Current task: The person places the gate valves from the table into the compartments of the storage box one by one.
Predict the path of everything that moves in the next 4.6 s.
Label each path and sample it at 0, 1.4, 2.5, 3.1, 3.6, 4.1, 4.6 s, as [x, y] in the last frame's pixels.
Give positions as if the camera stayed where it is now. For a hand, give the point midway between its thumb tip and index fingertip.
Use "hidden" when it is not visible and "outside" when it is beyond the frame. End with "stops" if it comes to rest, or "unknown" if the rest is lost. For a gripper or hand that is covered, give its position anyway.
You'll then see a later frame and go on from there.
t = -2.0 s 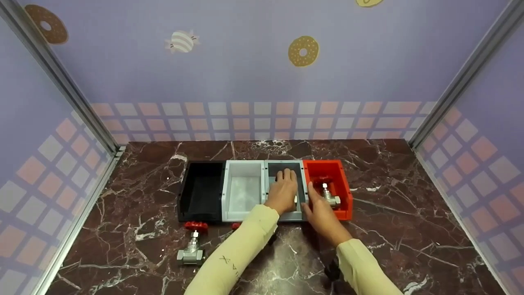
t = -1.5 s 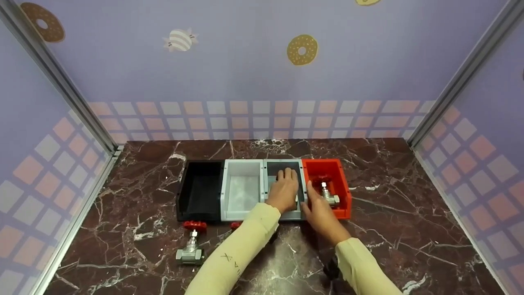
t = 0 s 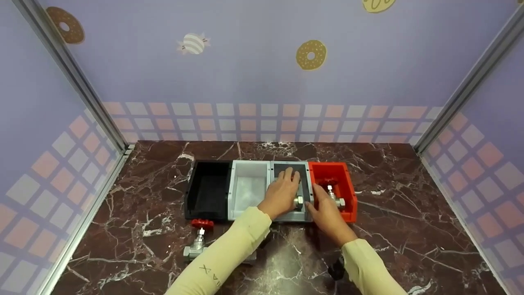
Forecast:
left hand: [293, 183] [268, 196] [256, 225] [256, 238] stops
right hand: [306, 189] [288, 186] [268, 191] stops

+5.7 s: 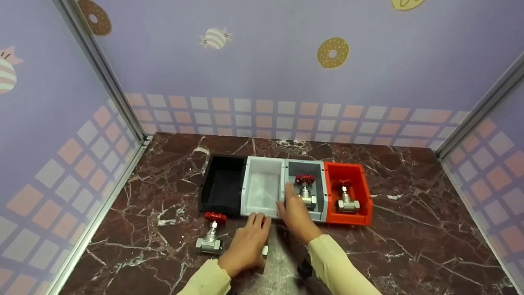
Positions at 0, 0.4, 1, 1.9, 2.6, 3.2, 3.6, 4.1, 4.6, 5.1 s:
silver gate valve with red handwheel: [258, 240] [257, 238] [258, 234] [259, 224] [261, 215] [261, 209] [261, 206] [262, 203] [261, 199] [262, 196]
left hand: [265, 237] [264, 236] [264, 231] [266, 219] [267, 212] [267, 207] [267, 204] [267, 201] [268, 197] [268, 193]

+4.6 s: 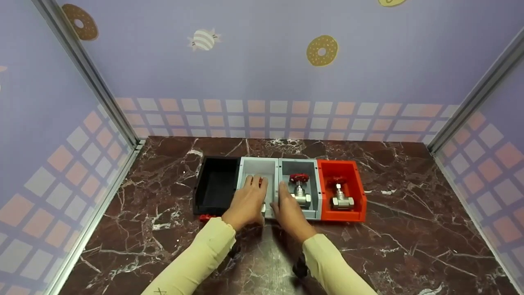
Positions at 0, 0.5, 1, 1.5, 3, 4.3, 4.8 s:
silver gate valve with red handwheel: [255, 199] [256, 196] [257, 194] [257, 192] [257, 187] stops
left hand: [262, 198] [262, 193] [262, 191] [263, 189] [263, 183] stops

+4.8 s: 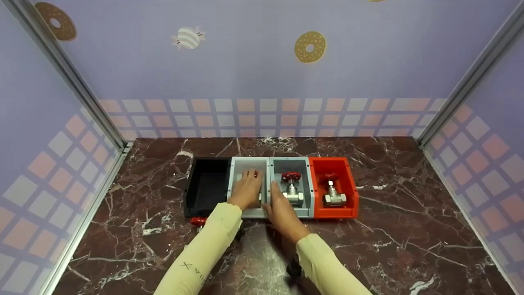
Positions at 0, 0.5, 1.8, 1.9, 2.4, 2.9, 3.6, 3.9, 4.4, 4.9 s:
left hand: [257, 181] [258, 180] [245, 188] [244, 189] [233, 193] [223, 203] [210, 220] [207, 229] [207, 233] [207, 234]
right hand: [265, 188] [265, 188] [258, 185] [256, 185] [245, 187] [238, 190] [230, 192] [225, 194] [223, 191] [222, 188]

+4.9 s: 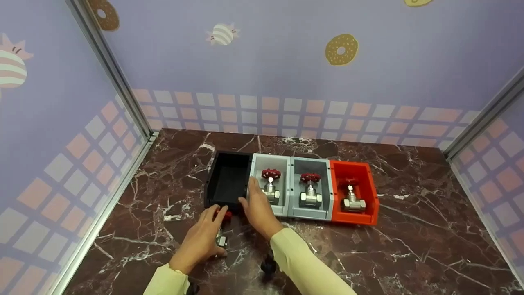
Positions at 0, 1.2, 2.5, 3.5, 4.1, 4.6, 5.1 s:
silver gate valve with red handwheel: [218, 232] [218, 232] [217, 227] [219, 214] [223, 204] [225, 195] [226, 188]
left hand: [225, 226] [224, 225] [223, 220] [224, 207] [228, 197] [230, 189] [231, 182]

